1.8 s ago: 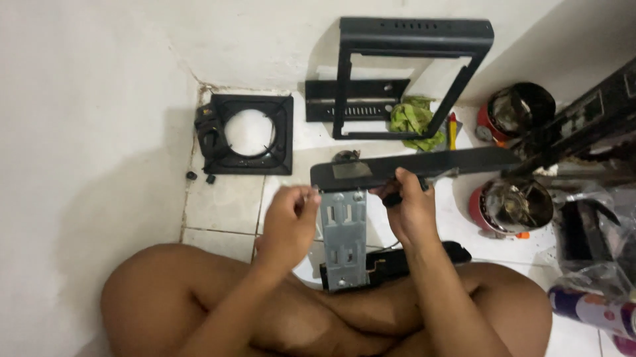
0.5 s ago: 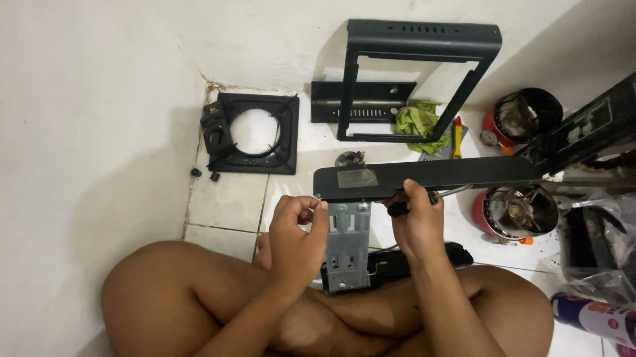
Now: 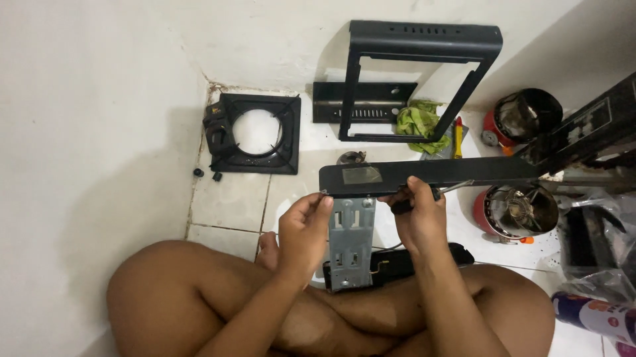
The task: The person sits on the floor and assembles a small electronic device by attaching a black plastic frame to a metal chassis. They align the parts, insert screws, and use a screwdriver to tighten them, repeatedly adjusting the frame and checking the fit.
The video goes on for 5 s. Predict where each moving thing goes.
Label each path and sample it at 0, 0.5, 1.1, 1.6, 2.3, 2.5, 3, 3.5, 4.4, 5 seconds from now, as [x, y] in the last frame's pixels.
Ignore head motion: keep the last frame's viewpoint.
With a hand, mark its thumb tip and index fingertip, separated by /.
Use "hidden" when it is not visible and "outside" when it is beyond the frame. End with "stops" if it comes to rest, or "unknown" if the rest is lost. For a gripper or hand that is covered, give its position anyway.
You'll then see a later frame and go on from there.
metal stove chassis with black side panels: [352, 232] [346, 229] [341, 229] [340, 231] [342, 234] [340, 236] stops
black-handled screwdriver: [421, 199] [412, 190] [357, 231] [353, 225] [354, 220] [359, 227] [354, 230] [343, 218] [340, 205] [340, 206]
left hand: [328, 201]/[330, 198] [328, 193]/[329, 187] [324, 193]/[331, 190] [326, 195]/[332, 191] [319, 198]/[336, 199] [320, 198]/[333, 198] [315, 197]/[332, 195] [309, 191]/[322, 192] stops
right hand: [411, 176]/[412, 196] [407, 171]/[403, 192] [358, 247]/[354, 215] [354, 242]/[350, 212] [358, 235]/[363, 219] [355, 242]/[370, 208] [353, 249]/[353, 214] [349, 239]/[351, 208] [346, 225]/[354, 197] [342, 226]/[349, 208]

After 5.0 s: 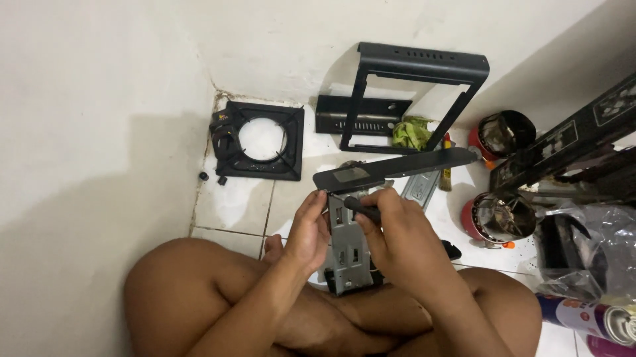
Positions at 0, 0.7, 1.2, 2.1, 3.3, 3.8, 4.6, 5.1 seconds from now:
metal stove chassis with black side panels: [347, 234] [348, 233] [346, 234] [350, 235] [347, 237] [355, 238] [362, 222] [361, 228]
black-handled screwdriver: [358, 205] [364, 210] [357, 212] [362, 220] [357, 226] [366, 224] [368, 258] [368, 263]
left hand: [321, 194]/[332, 195] [324, 195]/[333, 196] [322, 194]/[331, 196] [328, 200]/[337, 199] [333, 201]/[340, 198] [343, 207]/[351, 201] [345, 217]/[349, 207] [338, 213]/[341, 222]
right hand: [359, 223]/[367, 207] [357, 208]/[386, 224] [360, 218]/[384, 227] [364, 231]/[392, 242] [350, 244]/[372, 210] [373, 237]/[391, 207] [364, 275]/[376, 242] [361, 277]/[372, 269]

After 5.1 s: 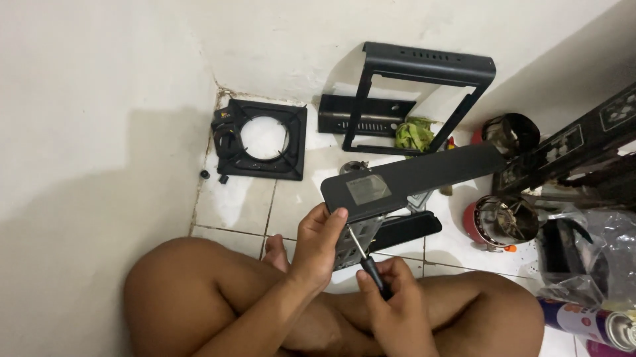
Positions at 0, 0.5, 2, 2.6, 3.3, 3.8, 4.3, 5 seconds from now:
metal stove chassis with black side panels: [364, 232] [363, 236] [374, 258] [372, 259] [371, 258] [364, 255] [369, 257] [373, 262]
black-handled screwdriver: [370, 267] [371, 271] [378, 293] [382, 295] [379, 297] [383, 302] [394, 294] [422, 257]
left hand: [341, 216]/[343, 225] [343, 215]/[350, 217] [353, 238]/[360, 247] [353, 239]/[362, 240] [353, 237]/[362, 238] [346, 231]/[357, 232] [351, 237]/[359, 240] [352, 237]/[364, 236]
right hand: [363, 281]/[373, 273] [387, 264]/[368, 278] [393, 296]/[364, 287] [396, 299]/[375, 284] [391, 295]/[377, 276] [390, 303]/[372, 275] [392, 299]/[381, 269] [400, 247]/[406, 258]

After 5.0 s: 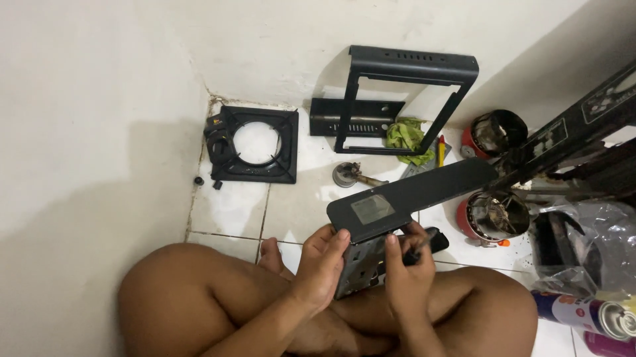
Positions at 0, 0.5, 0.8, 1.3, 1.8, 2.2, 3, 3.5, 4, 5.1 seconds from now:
metal stove chassis with black side panels: [366, 259] [368, 253] [366, 253] [371, 255] [388, 270] [388, 232] [373, 176] [377, 167] [394, 187] [395, 202]
black-handled screwdriver: [414, 252] [404, 245] [401, 245] [405, 243] [424, 227] [444, 211] [379, 204] [361, 219] [334, 254] [579, 186]
left hand: [343, 235]/[355, 234] [358, 249]/[356, 234] [357, 251]/[355, 234] [357, 247]/[353, 235] [370, 267]/[372, 243] [362, 242]/[365, 218] [311, 185]/[317, 172] [305, 188]/[303, 169] [295, 199]/[304, 168] [291, 217]/[297, 160]
right hand: [392, 243]/[399, 254] [390, 240]/[384, 244] [388, 240]/[382, 246] [394, 236]/[386, 236] [402, 221]/[388, 225] [442, 209]/[420, 224] [354, 196]/[379, 199] [329, 214]/[363, 208] [312, 228]/[344, 243] [522, 180]/[547, 158]

